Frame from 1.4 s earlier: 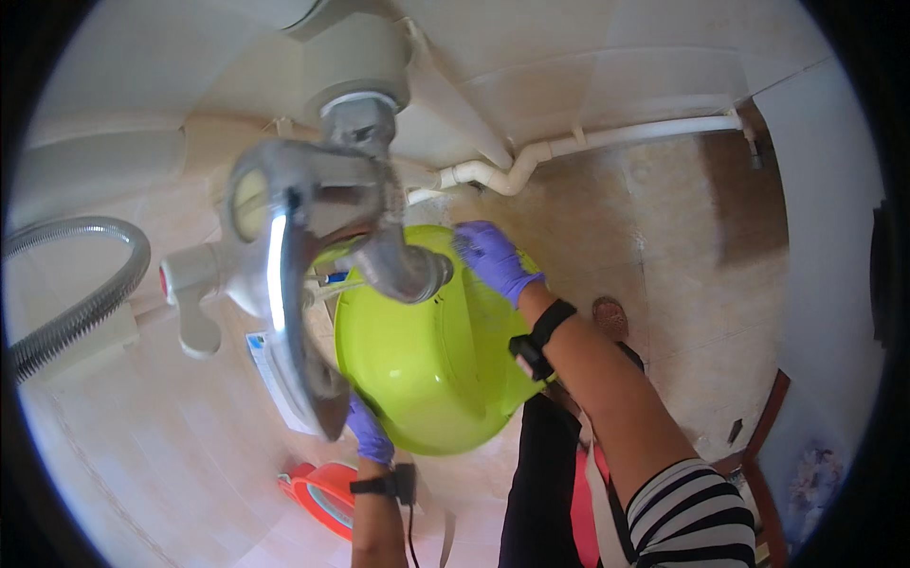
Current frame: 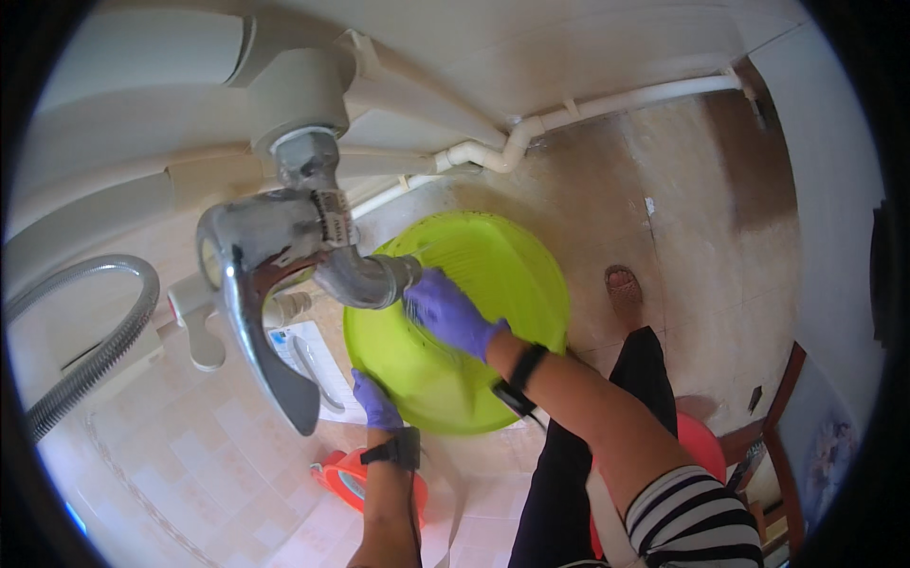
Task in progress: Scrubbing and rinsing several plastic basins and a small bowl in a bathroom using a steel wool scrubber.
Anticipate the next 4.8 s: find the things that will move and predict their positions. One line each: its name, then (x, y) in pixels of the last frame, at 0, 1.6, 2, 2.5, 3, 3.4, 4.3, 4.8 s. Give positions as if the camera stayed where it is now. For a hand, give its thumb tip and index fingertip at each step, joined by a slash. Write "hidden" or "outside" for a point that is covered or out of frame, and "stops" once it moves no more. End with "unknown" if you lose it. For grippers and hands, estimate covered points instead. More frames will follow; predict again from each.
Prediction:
green plastic washboard basin: (458, 324) (415, 338) (431, 333) (441, 328) (463, 282) (473, 234) (479, 309) (420, 329)
steel wool scrubber: (414, 302) (440, 248) (518, 282) (431, 250) (591, 265) (627, 275) (562, 349) (573, 341)
left hand: (355, 364)/(374, 356) (352, 391)/(367, 381) (344, 392)/(356, 383) (349, 385)/(361, 376) (363, 327)/(379, 308) (399, 270)/(401, 256) (469, 409)/(481, 416) (424, 396)/(429, 376)
right hand: (419, 329)/(406, 312) (468, 246)/(470, 225) (523, 282)/(529, 277) (416, 281)/(406, 269) (589, 256)/(589, 234) (630, 264)/(627, 244) (546, 319)/(541, 322) (546, 337)/(551, 328)

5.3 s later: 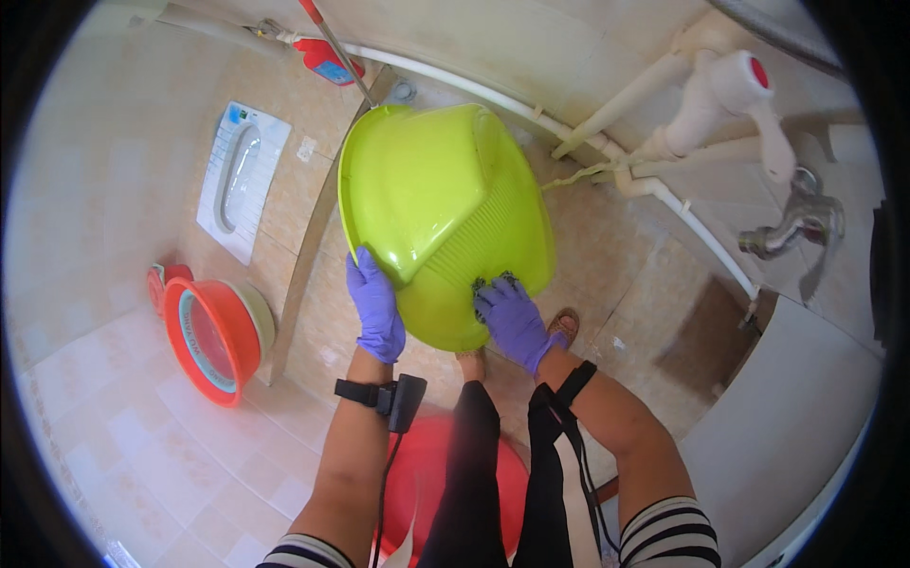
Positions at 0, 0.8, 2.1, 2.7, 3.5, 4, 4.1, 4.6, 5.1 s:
green plastic washboard basin: (445, 224) (452, 197) (451, 287) (490, 314) (505, 251) (523, 240) (521, 240) (483, 264) (482, 237)
steel wool scrubber: (491, 294) (527, 239) (518, 303) (439, 271) (500, 213) (509, 227) (519, 225) (480, 243) (425, 274)
left hand: (360, 244)/(369, 234) (368, 214)/(379, 214) (343, 312)/(362, 306) (379, 357)/(400, 352) (395, 264)/(406, 255) (411, 240)/(424, 236) (411, 244)/(425, 238) (353, 308)/(372, 294) (354, 279)/(377, 262)
right hand: (490, 305)/(484, 292) (520, 245)/(516, 235) (516, 296)/(517, 274) (447, 271)/(464, 253) (509, 201)/(522, 193) (526, 223)/(528, 207) (535, 220)/(539, 209) (516, 205)/(491, 204) (439, 276)/(435, 260)

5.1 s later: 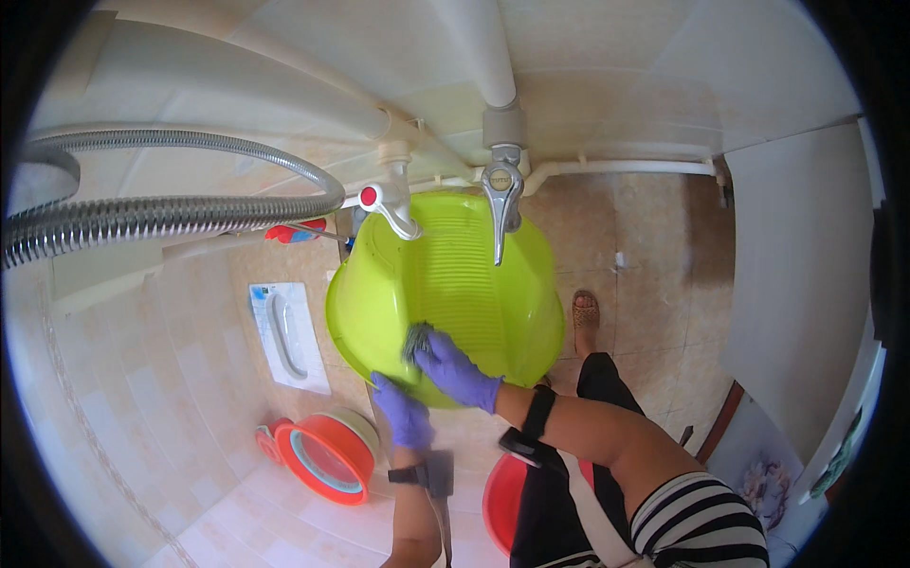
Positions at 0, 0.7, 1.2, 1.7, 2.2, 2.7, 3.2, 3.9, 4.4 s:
green plastic washboard basin: (446, 298) (465, 283) (457, 286) (481, 257) (489, 245) (479, 235) (508, 249) (519, 248) (487, 275)
steel wool scrubber: (417, 344) (539, 310) (491, 331) (507, 296) (478, 284) (503, 259) (587, 311) (493, 294) (559, 316)
left hand: (379, 368)/(392, 350) (414, 342)/(415, 327) (421, 323)/(431, 307) (422, 267)/(375, 251) (432, 210)/(378, 159) (435, 257)/(436, 252) (449, 260)/(452, 250) (544, 319)/(535, 300) (421, 278)/(429, 269)
right hand: (423, 341)/(421, 331) (549, 284)/(538, 287) (496, 337)/(490, 315) (508, 306)/(503, 288) (488, 286)/(483, 277) (512, 267)/(506, 253) (588, 317)/(583, 302) (492, 295)/(487, 279) (553, 323)/(556, 305)

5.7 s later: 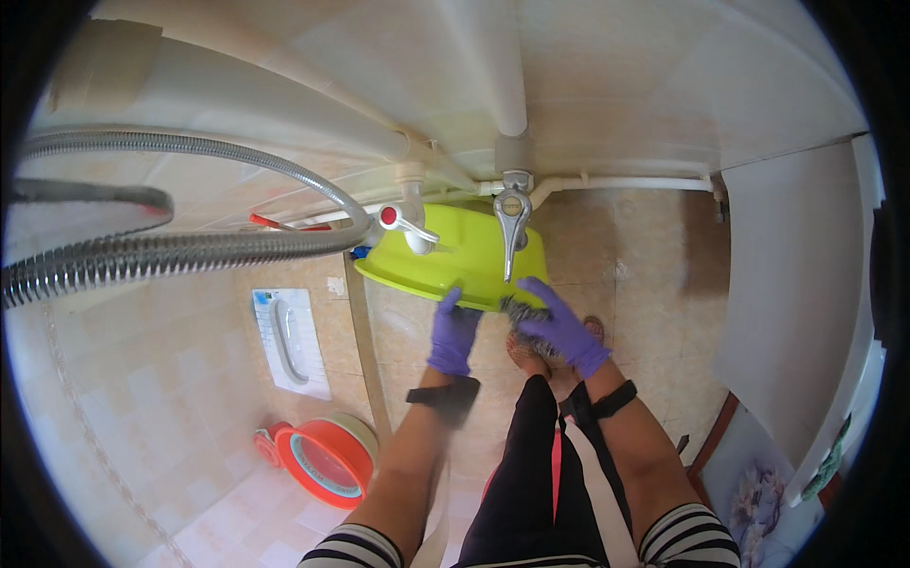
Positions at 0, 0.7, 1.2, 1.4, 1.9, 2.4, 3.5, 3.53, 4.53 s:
green plastic washboard basin: (455, 258) (504, 274) (501, 288) (481, 309) (495, 299) (473, 304) (465, 304) (469, 303) (486, 307)
steel wool scrubber: (528, 321) (551, 355) (603, 359) (613, 357) (607, 330) (524, 296) (544, 330) (553, 329) (549, 336)
left hand: (452, 287)/(458, 273) (448, 262)/(455, 261) (465, 302)/(457, 277) (442, 356)/(439, 324) (457, 315)/(458, 295) (422, 292)/(425, 288) (433, 254)/(441, 259) (443, 252)/(452, 255) (536, 350)/(523, 335)
right hand: (524, 318)/(520, 282) (545, 357)/(551, 340) (601, 359)/(609, 334) (611, 357)/(619, 329) (602, 335)/(611, 308) (516, 305)/(528, 284) (534, 334)/(543, 321) (547, 335)/(556, 323) (528, 312)/(538, 315)

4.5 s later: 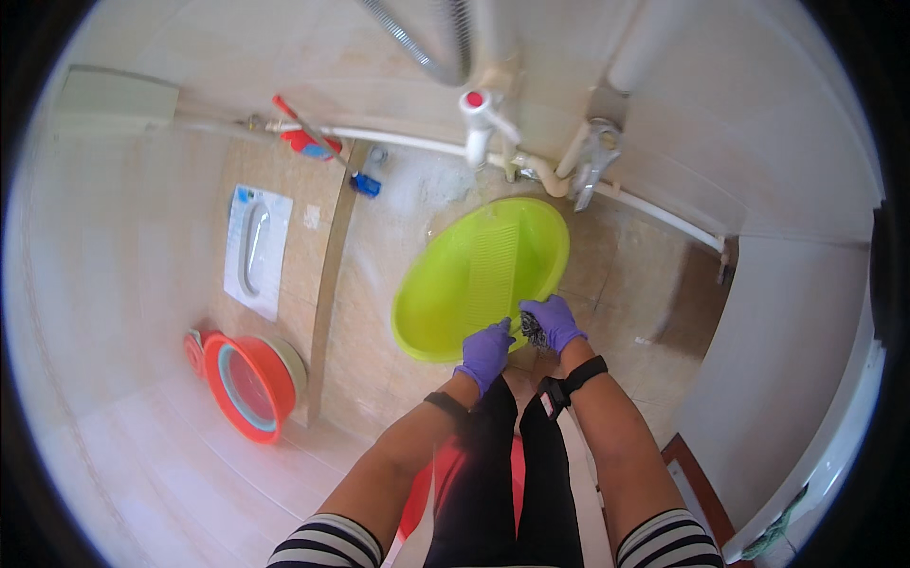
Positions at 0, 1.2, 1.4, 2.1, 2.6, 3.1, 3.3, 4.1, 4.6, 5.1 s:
green plastic washboard basin: (479, 278) (439, 270) (454, 266) (473, 279) (469, 277) (470, 313) (471, 313) (465, 314) (471, 309) (468, 304)
steel wool scrubber: (532, 327) (523, 271) (506, 289) (514, 296) (519, 299) (528, 291) (524, 309) (503, 354) (525, 302) (517, 322)
left hand: (514, 337)/(505, 318) (438, 360)/(441, 349) (448, 350)/(450, 341) (467, 357)/(471, 352) (465, 352)/(469, 344) (463, 386)/(462, 383) (461, 386)/(455, 384) (454, 385)/(451, 381) (455, 382)/(446, 372) (464, 377)/(470, 375)
right hand: (520, 295)/(526, 303) (525, 273)/(530, 262) (510, 296)/(510, 284) (525, 244)/(524, 226) (520, 305)/(516, 299) (524, 307)/(525, 292) (522, 309)/(523, 299) (511, 337)/(512, 334) (522, 301)/(523, 284) (511, 325)/(513, 311)

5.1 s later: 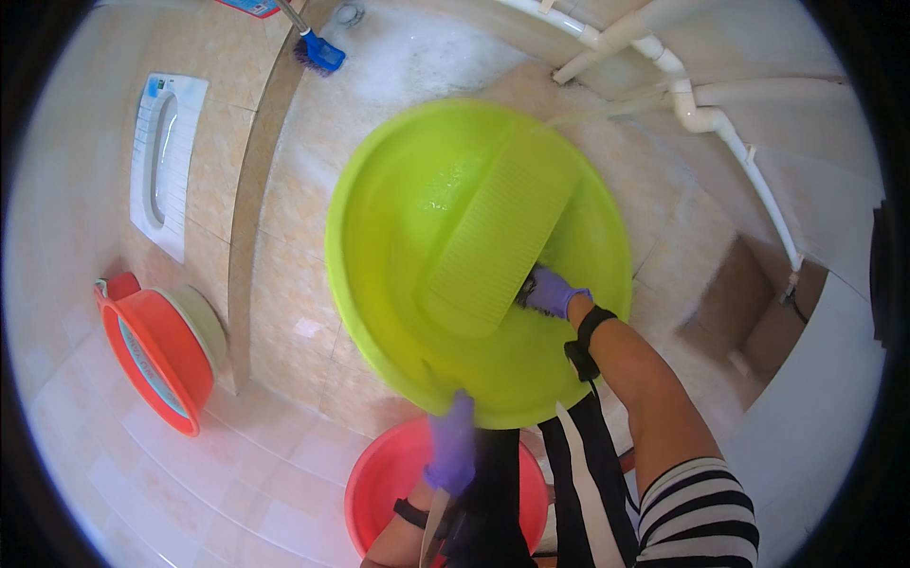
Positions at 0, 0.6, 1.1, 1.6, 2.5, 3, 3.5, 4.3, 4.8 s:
green plastic washboard basin: (478, 264) (533, 272) (574, 296) (582, 298) (590, 294) (592, 300) (585, 297) (596, 308) (606, 319)
steel wool scrubber: (528, 288) (481, 211) (527, 249) (540, 238) (562, 218) (525, 302) (602, 256) (585, 247) (564, 366)
left hand: (463, 390)/(470, 385) (534, 421)/(528, 410) (556, 415)/(541, 396) (565, 422)/(546, 402) (561, 415)/(555, 407) (561, 413)/(555, 408) (550, 409)/(545, 402) (555, 409)/(546, 397) (547, 407)/(539, 391)
right hand: (519, 292)/(521, 269) (499, 220)/(497, 210) (540, 248)/(542, 242) (518, 281)/(516, 259) (568, 221)/(573, 216) (526, 315)/(517, 298) (610, 270)/(601, 249) (587, 252)/(587, 249) (568, 387)/(558, 378)

